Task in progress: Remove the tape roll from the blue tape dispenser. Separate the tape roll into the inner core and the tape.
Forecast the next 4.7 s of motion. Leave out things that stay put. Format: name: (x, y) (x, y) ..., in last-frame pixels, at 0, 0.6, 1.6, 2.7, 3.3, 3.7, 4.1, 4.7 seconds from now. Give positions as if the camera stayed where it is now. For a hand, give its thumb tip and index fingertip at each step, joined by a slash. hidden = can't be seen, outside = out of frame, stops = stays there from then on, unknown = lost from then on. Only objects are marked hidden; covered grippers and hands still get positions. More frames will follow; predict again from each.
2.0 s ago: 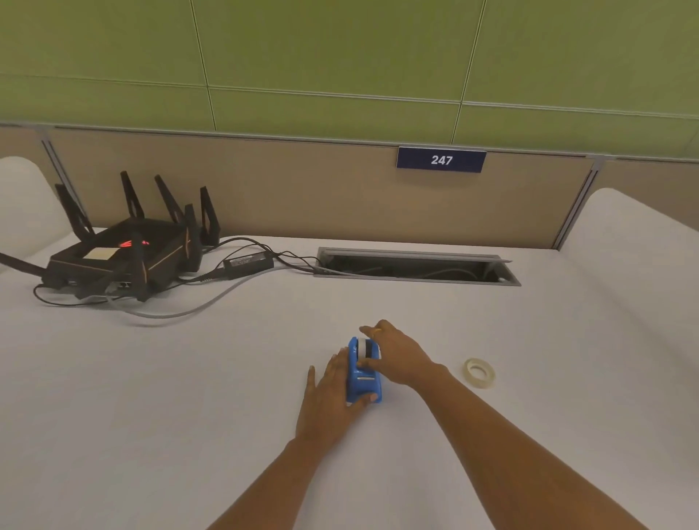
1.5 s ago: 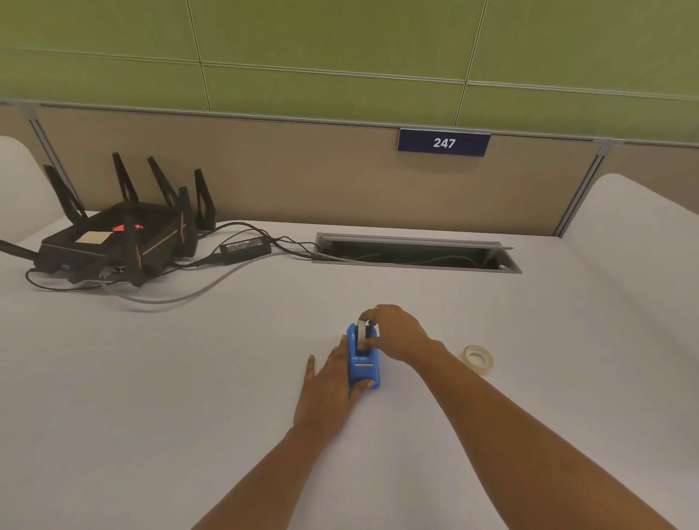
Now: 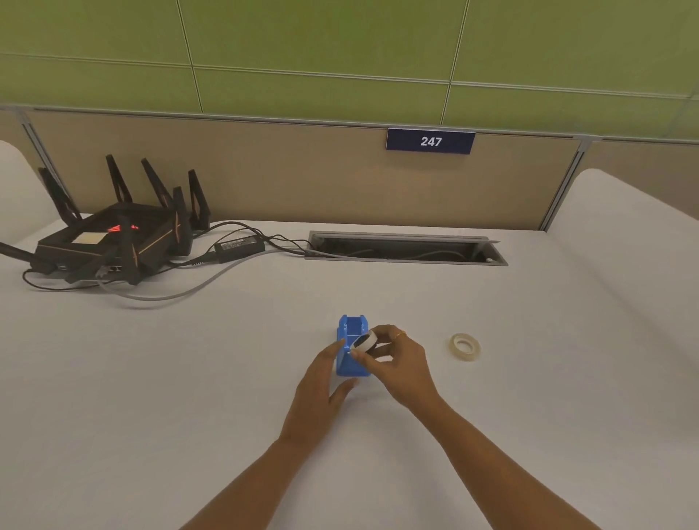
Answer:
white tape roll: (365, 342) (345, 388) (346, 397) (351, 395) (348, 399) (347, 400) (355, 395) (398, 354)
black inner core: (362, 340) (345, 391) (346, 398) (342, 393) (341, 396) (340, 398) (340, 395) (348, 373)
left hand: (354, 376)/(344, 338) (350, 400)/(352, 381) (348, 406)/(355, 392) (337, 402)/(344, 380) (338, 405)/(345, 389) (337, 403)/(344, 388) (335, 401)/(340, 386) (345, 377)/(347, 361)
right hand: (354, 349)/(367, 334) (348, 393)/(345, 380) (354, 402)/(353, 395) (343, 407)/(353, 373) (342, 412)/(348, 381) (344, 412)/(347, 383) (351, 406)/(357, 377) (389, 356)/(397, 335)

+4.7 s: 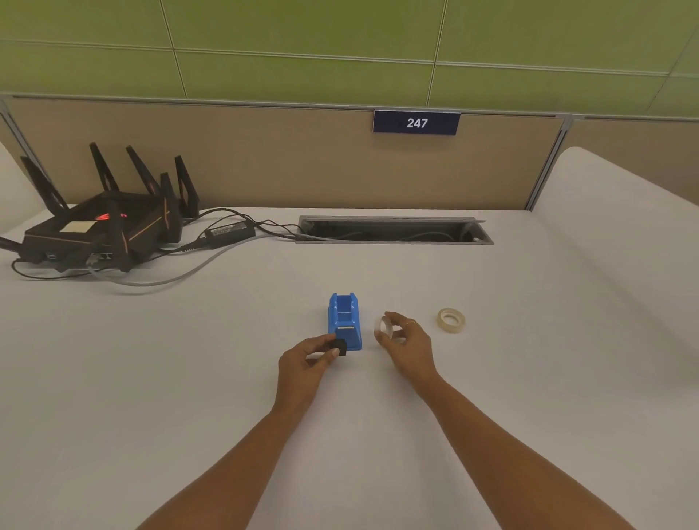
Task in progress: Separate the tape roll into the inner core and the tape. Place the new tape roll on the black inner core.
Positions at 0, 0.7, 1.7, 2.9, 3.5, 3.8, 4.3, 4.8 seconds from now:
black inner core: (339, 346) (335, 349) (336, 352) (336, 360) stops
beige tape roll: (450, 319) (450, 319) hidden (357, 350) (349, 353) (349, 355) stops
left hand: (336, 350)/(337, 335) (332, 354)/(333, 337) (333, 356)/(334, 341) (333, 366)/(335, 349) stops
right hand: (378, 330)/(385, 311) (374, 325)/(383, 306) (429, 324)/(442, 302) (350, 353)/(354, 334) (343, 358)/(348, 339) (341, 363)/(346, 339) (339, 371)/(345, 343) (338, 375)/(344, 345)

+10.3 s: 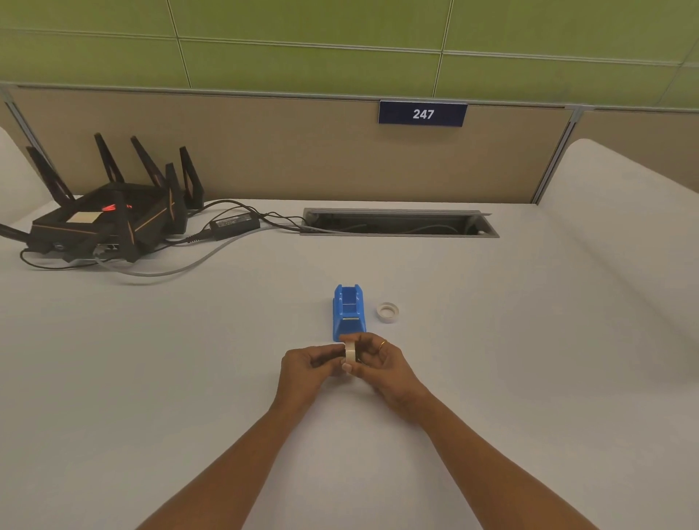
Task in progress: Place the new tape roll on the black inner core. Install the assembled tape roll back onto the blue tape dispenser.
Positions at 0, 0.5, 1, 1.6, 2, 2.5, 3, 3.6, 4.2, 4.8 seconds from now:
black inner core: (358, 353) (351, 351) (343, 348) (351, 347) (352, 347) (345, 306) (347, 281) (353, 288) (354, 295) (354, 296)
beige tape roll: (351, 354) (344, 349) (351, 348) (348, 346) (352, 347) (350, 306) (351, 280) (348, 286) (348, 294) (348, 295)
left hand: (346, 360)/(347, 343) (342, 358)/(345, 340) (342, 359)/(336, 328) (342, 345)/(344, 333) (348, 338)/(352, 333) (342, 306)/(354, 307) (323, 289)/(324, 289) (365, 328)/(342, 276) stops
right hand: (343, 365)/(341, 340) (339, 360)/(342, 335) (345, 359)/(343, 337) (338, 359)/(343, 336) (340, 358)/(349, 328) (341, 320)/(348, 291) (347, 285)/(347, 259) (343, 291)/(345, 269) (345, 305)/(344, 280) (344, 304)/(345, 277)

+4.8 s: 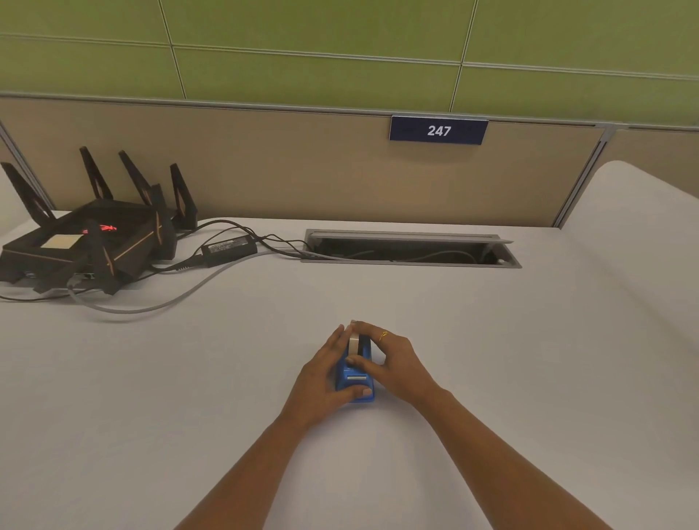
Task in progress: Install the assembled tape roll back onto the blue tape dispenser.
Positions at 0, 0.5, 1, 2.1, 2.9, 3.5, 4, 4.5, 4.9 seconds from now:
left hand: (369, 386)/(344, 322) (371, 388)/(345, 321) (348, 339)/(353, 319) stops

